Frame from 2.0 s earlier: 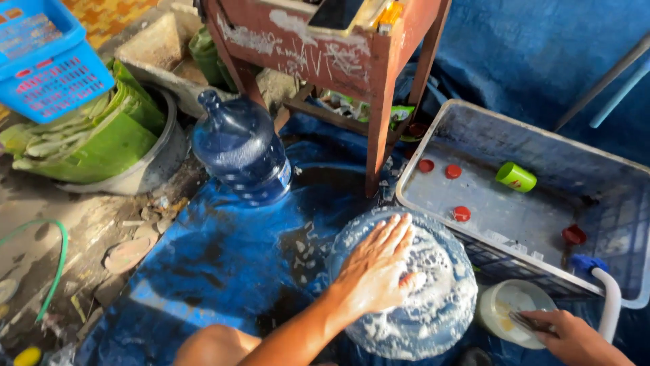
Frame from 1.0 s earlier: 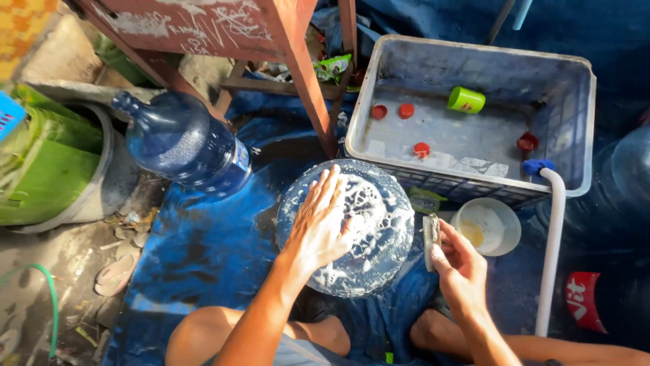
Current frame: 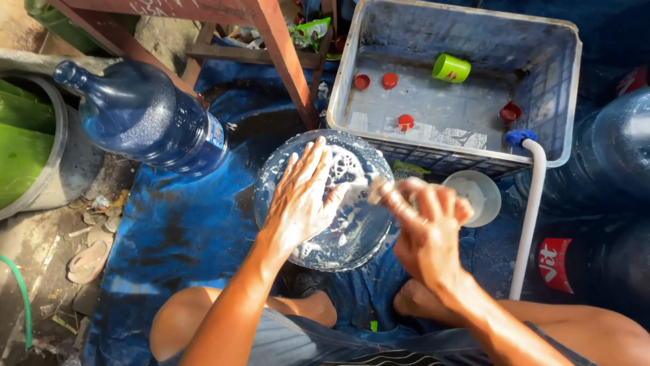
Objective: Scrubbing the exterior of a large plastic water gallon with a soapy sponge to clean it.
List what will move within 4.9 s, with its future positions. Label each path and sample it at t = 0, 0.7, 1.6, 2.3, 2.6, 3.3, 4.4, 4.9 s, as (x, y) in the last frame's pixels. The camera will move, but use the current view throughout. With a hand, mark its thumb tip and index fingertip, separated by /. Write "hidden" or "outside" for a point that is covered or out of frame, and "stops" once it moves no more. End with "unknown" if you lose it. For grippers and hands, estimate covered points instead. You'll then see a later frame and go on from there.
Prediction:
soapy blue water gallon: (324, 200) (324, 200) (309, 213) (312, 203) (320, 196) (320, 193) (323, 193) (317, 193)
small brown scrubbing sponge: (380, 190) (399, 204) (446, 189) (462, 199) (444, 203) (365, 221) (382, 189) (384, 228)
left hand: (339, 190)/(326, 150) (339, 191)/(332, 151) (321, 208)/(324, 165) (337, 208)/(336, 166) (347, 204)/(346, 160) (342, 183)/(336, 148) (338, 187)/(352, 157) (335, 180)/(349, 157)
right hand: (391, 230)/(370, 197) (395, 232)/(394, 211) (452, 216)/(446, 187) (467, 199)/(472, 200) (450, 204)/(456, 208) (386, 237)/(364, 211) (391, 217)/(382, 193) (381, 236)/(379, 224)

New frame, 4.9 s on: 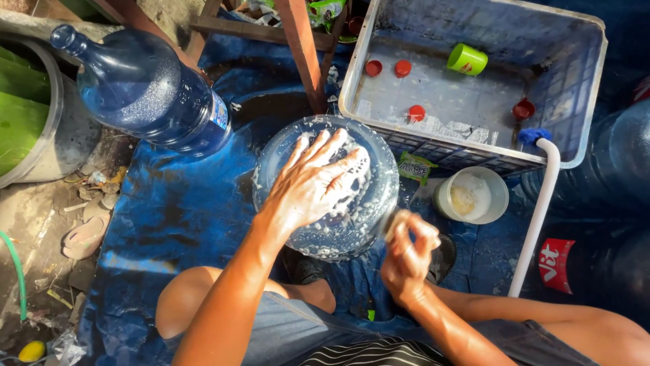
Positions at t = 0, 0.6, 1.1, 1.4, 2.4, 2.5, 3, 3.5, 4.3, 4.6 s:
soapy blue water gallon: (326, 186) (325, 184) (325, 191) (326, 190) (329, 203) (327, 205) (325, 207) (322, 206) (319, 195) (324, 195)
small brown scrubbing sponge: (394, 228) (347, 242) (378, 236) (379, 217) (360, 229) (371, 202) (390, 217) (395, 228) (401, 211) (377, 199)
left hand: (347, 174)/(362, 151) (349, 163)/(357, 142) (344, 177)/(355, 147) (348, 185)/(361, 159) (341, 205)/(350, 165) (344, 207)/(351, 167) (346, 206)/(350, 169) (343, 208)/(349, 171) (345, 199)/(354, 175) (348, 199)/(359, 182)
right hand: (390, 236)/(389, 223) (359, 249)/(351, 241) (375, 244)/(369, 240) (388, 238)/(381, 218) (395, 244)/(359, 216) (397, 228)/(372, 207) (397, 245)/(390, 219) (394, 253)/(396, 227) (398, 246)/(391, 214) (397, 245)/(370, 203)

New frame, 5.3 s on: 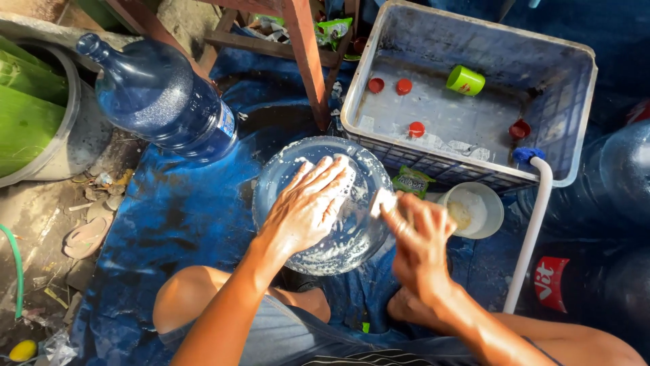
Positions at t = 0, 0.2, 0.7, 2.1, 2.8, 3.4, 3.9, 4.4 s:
soapy blue water gallon: (323, 205) (320, 205) (321, 213) (323, 208) (325, 206) (321, 205) (313, 206) (340, 217)
small brown scrubbing sponge: (383, 203) (388, 230) (478, 210) (386, 229) (397, 224) (386, 229) (384, 218) (391, 164)
left hand: (337, 203)/(346, 171) (334, 202)/(344, 171) (333, 207)/(344, 178) (338, 203)/(344, 166) (344, 204)/(348, 169) (341, 204)/(344, 166) (337, 205)/(339, 167) (362, 228)/(365, 191)
right hand: (392, 243)/(375, 213) (392, 262)/(386, 233) (477, 213)/(490, 217) (386, 252)/(386, 228) (394, 252)/(395, 226) (389, 254)/(386, 228) (391, 247)/(391, 215) (400, 188)/(395, 160)

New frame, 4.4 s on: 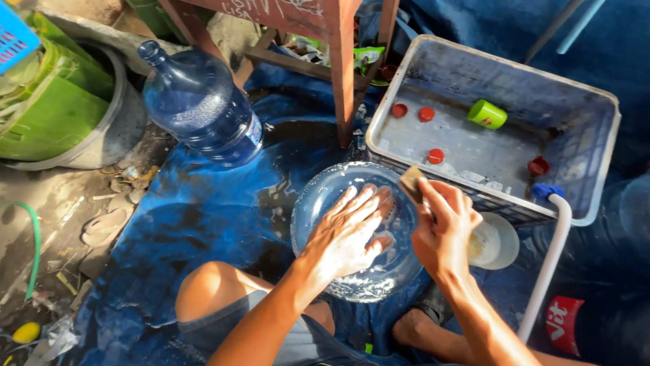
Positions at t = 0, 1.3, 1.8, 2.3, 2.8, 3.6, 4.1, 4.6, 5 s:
soapy blue water gallon: (360, 232) (374, 243) (373, 244) (373, 248) (362, 251) (359, 248) (340, 224) (339, 204) (338, 202)
small brown scrubbing sponge: (413, 185) (322, 187) (310, 195) (333, 175) (372, 172) (361, 170) (397, 250) (404, 219) (391, 217)
left hand: (380, 244)/(386, 208) (345, 241)/(319, 195) (340, 238)/(320, 204) (344, 233)/(320, 195) (331, 232)/(310, 195) (321, 220)/(295, 184) (305, 195)/(296, 170) (302, 172)/(293, 159) (299, 169)/(289, 156)
right hand: (420, 208)/(418, 181) (355, 228)/(325, 189) (350, 225)/(316, 187) (363, 196)/(332, 172) (395, 193)/(374, 168) (383, 180)/(362, 164) (401, 267)/(401, 246) (397, 241)/(400, 225) (393, 246)/(387, 223)

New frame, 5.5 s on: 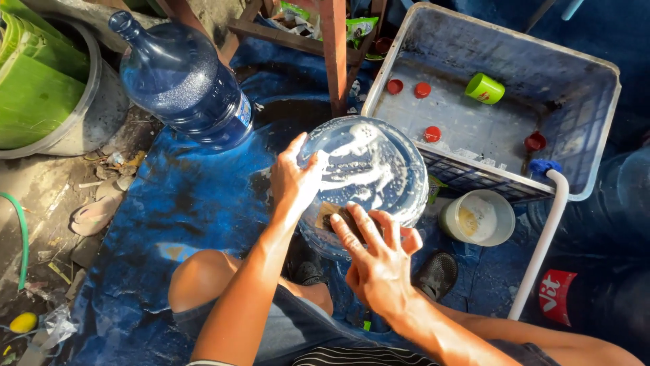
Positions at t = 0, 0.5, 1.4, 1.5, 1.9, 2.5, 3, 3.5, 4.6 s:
soapy blue water gallon: (362, 186) (347, 192) (344, 206) (342, 205) (341, 203) (332, 192) (334, 189) (331, 184) (332, 190)
small brown scrubbing sponge: (331, 218) (397, 224) (372, 254) (393, 230) (401, 216) (379, 240) (394, 226) (395, 208) (405, 213)
left hand: (317, 156)/(302, 135) (308, 163)/(300, 136) (356, 193)/(345, 151) (356, 194)/(348, 152) (356, 194)/(351, 151) (349, 174)/(339, 135) (355, 169)/(339, 132) (356, 158)/(335, 127) (356, 173)/(342, 132)
right hand: (357, 250)/(338, 211) (406, 251)/(401, 224) (387, 270)/(383, 250) (397, 257)/(397, 234) (401, 241)/(399, 220) (384, 253)/(383, 239) (387, 247)/(387, 233) (383, 230)/(389, 212) (396, 235)/(403, 214)

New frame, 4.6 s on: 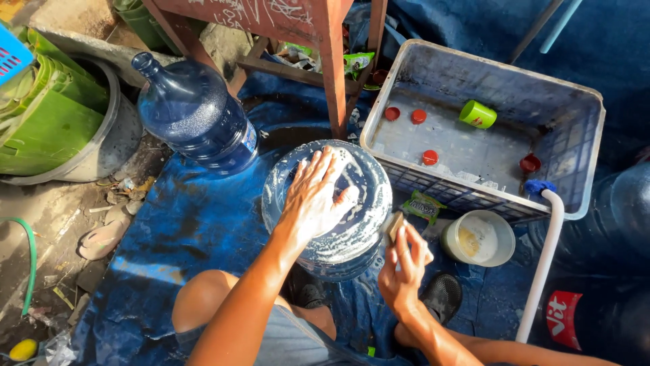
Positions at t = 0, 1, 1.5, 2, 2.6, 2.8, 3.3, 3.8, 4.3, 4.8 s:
soapy blue water gallon: (327, 207) (328, 211) (332, 211) (333, 222) (323, 213) (322, 211) (320, 204) (320, 211) (321, 215) (322, 217)
small brown scrubbing sponge: (397, 227) (399, 225) (354, 236) (382, 219) (372, 261) (392, 212) (360, 252) (395, 222) (356, 244) (374, 212)
left hand: (349, 190)/(335, 153) (352, 202)/(346, 168) (350, 203)/(355, 171) (353, 219)/(357, 182) (342, 210)/(350, 181) (343, 208)/(351, 181) (339, 207)/(351, 180) (339, 217)/(352, 191) (341, 227)/(354, 199) (342, 220)/(356, 196)
right hand: (390, 249)/(395, 227) (396, 250)/(395, 229) (389, 264)/(363, 229) (392, 250)/(381, 222) (379, 272)/(374, 254) (388, 245)/(388, 220) (371, 263)/(363, 247) (394, 245)/(389, 224) (375, 267)/(361, 239) (394, 252)/(376, 215)

